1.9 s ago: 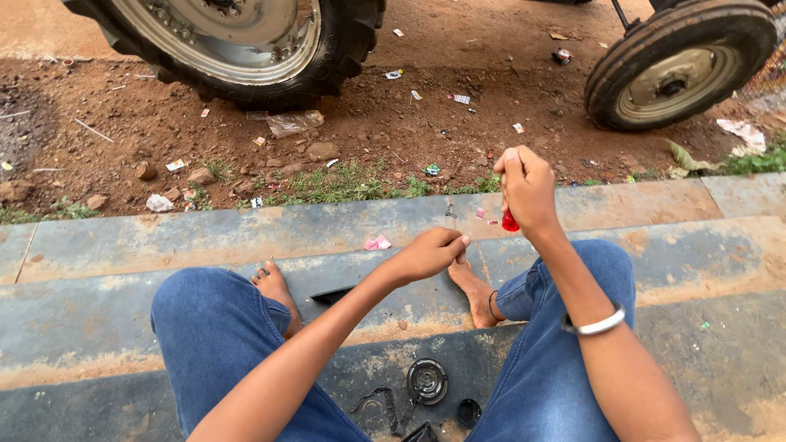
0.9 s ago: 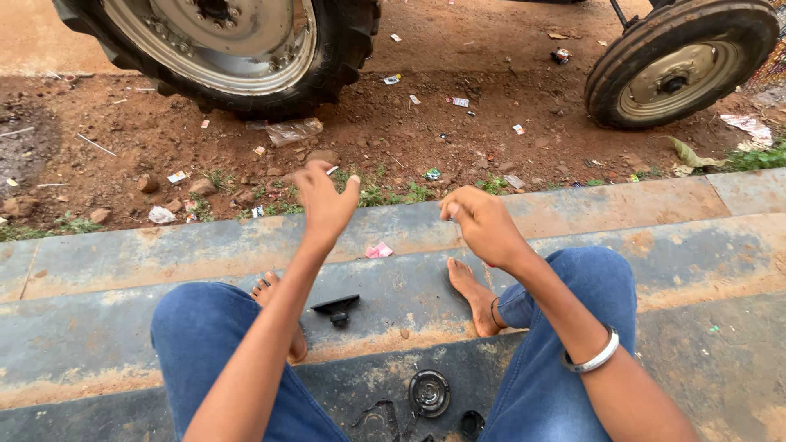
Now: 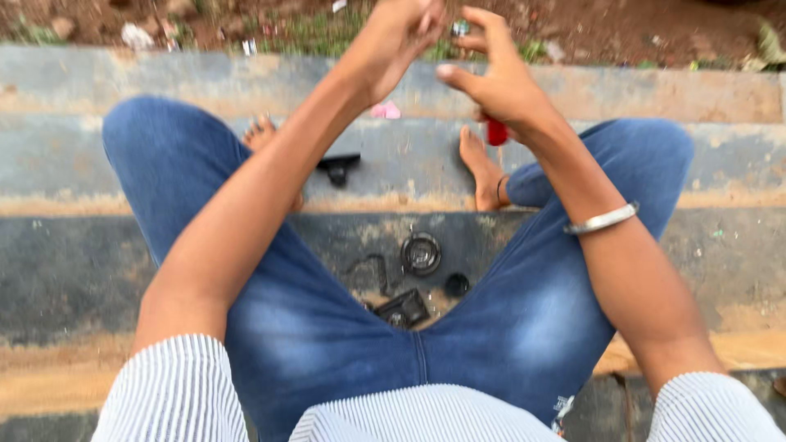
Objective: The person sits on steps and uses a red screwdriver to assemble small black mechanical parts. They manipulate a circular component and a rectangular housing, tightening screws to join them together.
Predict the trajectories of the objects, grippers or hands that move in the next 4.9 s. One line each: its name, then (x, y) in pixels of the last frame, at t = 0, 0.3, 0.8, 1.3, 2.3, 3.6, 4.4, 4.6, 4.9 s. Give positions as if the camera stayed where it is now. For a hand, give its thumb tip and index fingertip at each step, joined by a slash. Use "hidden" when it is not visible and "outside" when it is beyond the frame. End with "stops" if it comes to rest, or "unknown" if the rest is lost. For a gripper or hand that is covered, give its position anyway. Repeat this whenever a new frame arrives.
red stubby screwdriver: (496, 129) (465, 161) (526, 130) hidden hidden (474, 58) outside outside outside
black rectangular housing with round ribbed cap: (338, 167) (338, 167) (338, 167) (338, 167) (351, 151) (431, 3) outside outside outside
left hand: (427, 5)/(421, 31) (411, 17)/(415, 36) (382, 92)/(368, 95) (335, 181)/(326, 164) (365, 190)/(336, 177) (425, 3)/(468, 8) outside outside outside
right hand: (452, 73)/(467, 38) (419, 110)/(411, 110) (480, 109)/(467, 102) (448, 112)/(464, 111) (441, 104)/(450, 99) outside/(486, 4) outside outside outside

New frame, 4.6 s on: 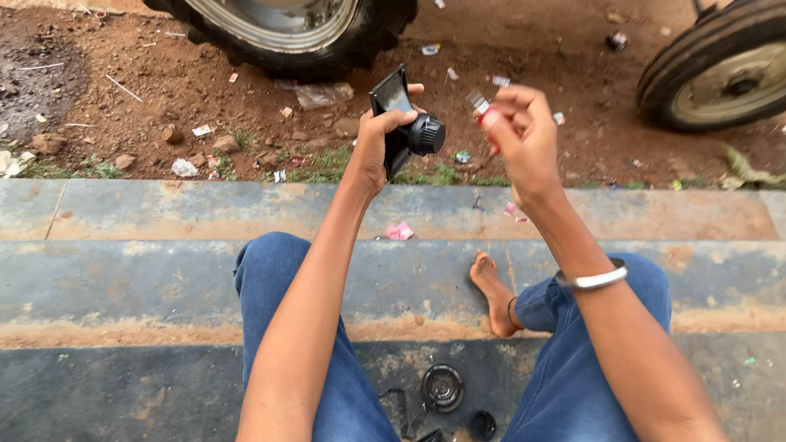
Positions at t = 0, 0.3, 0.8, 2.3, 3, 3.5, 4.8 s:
red stubby screwdriver: (488, 117) (476, 133) (470, 134) (483, 150) (476, 156) (468, 155) (472, 167)
black rectangular housing with round ribbed cap: (402, 125) (397, 125) (398, 126) (420, 150) (408, 152) (413, 148) (419, 145)
left hand: (406, 113)/(418, 89) (406, 116)/(409, 100) (406, 119)/(407, 105) (426, 145)/(424, 141) (417, 142)/(413, 143) (420, 141)/(413, 138) (422, 135)/(415, 129)
right hand: (488, 110)/(498, 81) (464, 141)/(467, 120) (459, 138)/(461, 121) (468, 130)/(478, 113) (457, 148)/(458, 142) (467, 161)/(469, 147) (473, 143)/(478, 124)

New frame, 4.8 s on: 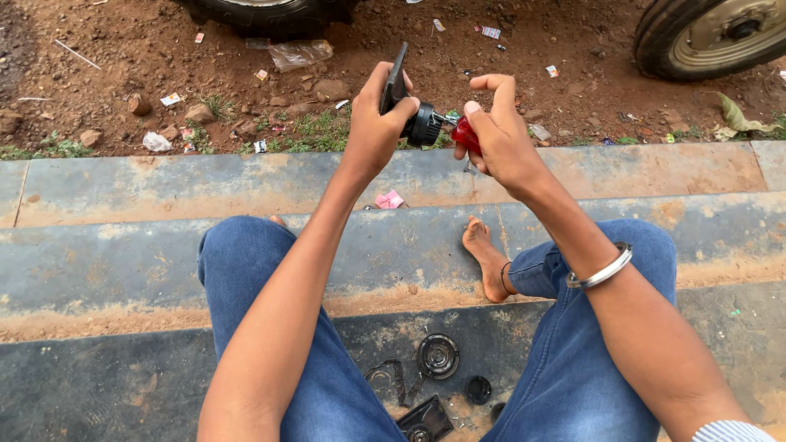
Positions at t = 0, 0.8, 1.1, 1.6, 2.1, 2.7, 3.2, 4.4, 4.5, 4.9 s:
red stubby screwdriver: (465, 133) (471, 115) (455, 118) (461, 119) (458, 138) (467, 126) (464, 125) (475, 119) (473, 118) (469, 129)
black rectangular housing with round ribbed cap: (405, 110) (394, 101) (390, 99) (393, 105) (399, 105) (401, 113) (396, 105) (412, 116) (412, 115) (416, 129)
left hand: (409, 99)/(400, 92) (399, 91)/(391, 83) (397, 88)/(388, 80) (399, 93)/(391, 84) (406, 95)/(396, 83) (409, 104)/(399, 94) (405, 98)/(396, 91) (418, 107)/(409, 97) (420, 109)/(411, 98) (422, 122)/(416, 112)
right hand: (466, 105)/(471, 83) (441, 125)/(454, 84) (459, 96)/(450, 98) (464, 100)/(448, 99) (457, 106)/(444, 120) (466, 114)/(469, 98) (466, 110)/(467, 92) (447, 123)/(455, 118) (448, 125)/(456, 120) (446, 142)/(455, 137)

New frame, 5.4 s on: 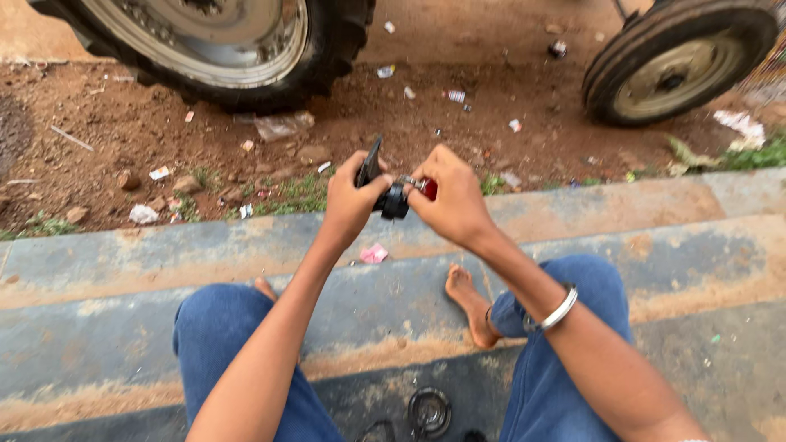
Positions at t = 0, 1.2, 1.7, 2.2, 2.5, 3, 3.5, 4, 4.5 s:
red stubby screwdriver: (425, 188) (430, 186) (430, 188) (442, 188) (439, 186) (433, 193) (407, 360) (424, 201) (434, 196)
black rectangular housing with round ribbed cap: (381, 185) (377, 181) (382, 188) (382, 185) (382, 183) (358, 170) (345, 173) (372, 186) (375, 187)
left hand: (386, 178)/(378, 172) (384, 173)/(375, 167) (388, 179)/(381, 172) (390, 176)/(384, 172) (389, 174)/(381, 168) (364, 161)/(362, 156) (352, 160)/(363, 152) (382, 182)/(378, 170) (384, 182)/(381, 172)
right hand: (409, 189)/(417, 183) (406, 190)/(411, 185) (410, 200)/(415, 195) (413, 198)/(416, 192) (409, 190)/(417, 186) (414, 213)/(417, 209) (411, 374)/(408, 363) (392, 207)/(402, 186) (406, 202)/(409, 198)

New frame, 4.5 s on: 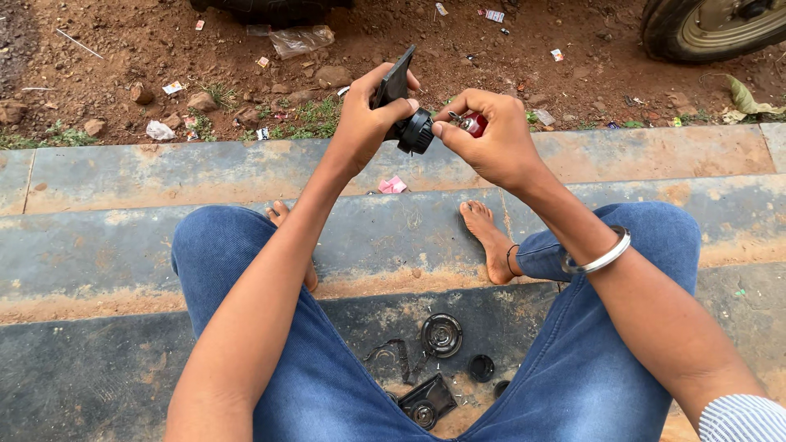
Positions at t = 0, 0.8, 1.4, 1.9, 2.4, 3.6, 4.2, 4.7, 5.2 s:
red stubby screwdriver: (470, 124) (474, 129) (522, 80) (466, 92) (463, 108) (463, 124) (450, 143) (458, 131) (459, 118)
black rectangular housing with round ribbed cap: (403, 110) (378, 101) (378, 103) (381, 106) (378, 111) (383, 122) (383, 122) (386, 125) (381, 118)
left hand: (413, 105)/(411, 93) (378, 68)/(395, 71) (367, 65)/(386, 73) (370, 65)/(393, 76) (375, 78)/(387, 84) (384, 94)/(397, 104) (391, 96)/(400, 108) (388, 95)/(398, 108) (384, 89)/(395, 101)
right hand: (437, 129)/(441, 126) (443, 146)/(441, 149) (490, 90)/(511, 72) (453, 96)/(460, 68) (449, 105)/(455, 97) (443, 123)/(454, 79) (442, 126)/(450, 102) (435, 147)/(444, 112) (446, 132)/(459, 83)

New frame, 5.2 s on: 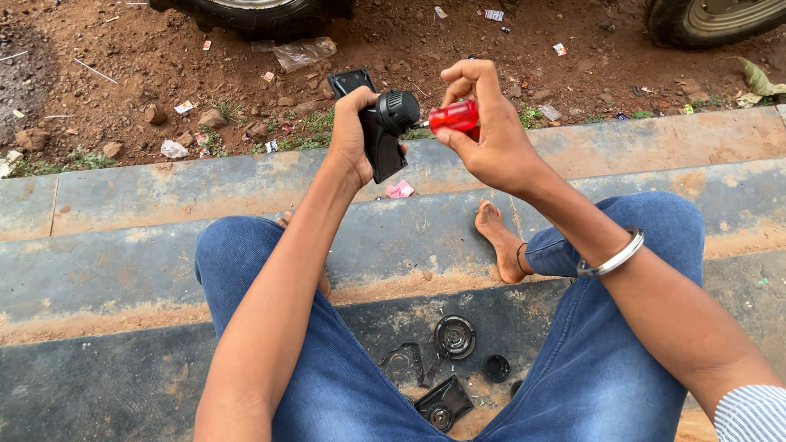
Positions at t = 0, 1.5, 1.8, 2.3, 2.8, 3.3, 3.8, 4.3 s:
red stubby screwdriver: (452, 118) (442, 123) (471, 119) (453, 125) (453, 123) (450, 119) (447, 127) (445, 131)
right hand: (441, 133)/(449, 84) (463, 129)/(436, 112) (439, 122)/(453, 130) (423, 118)/(429, 123) (422, 118)/(423, 126) (423, 118)/(425, 122) (421, 122)/(423, 127) (422, 125)/(424, 136)

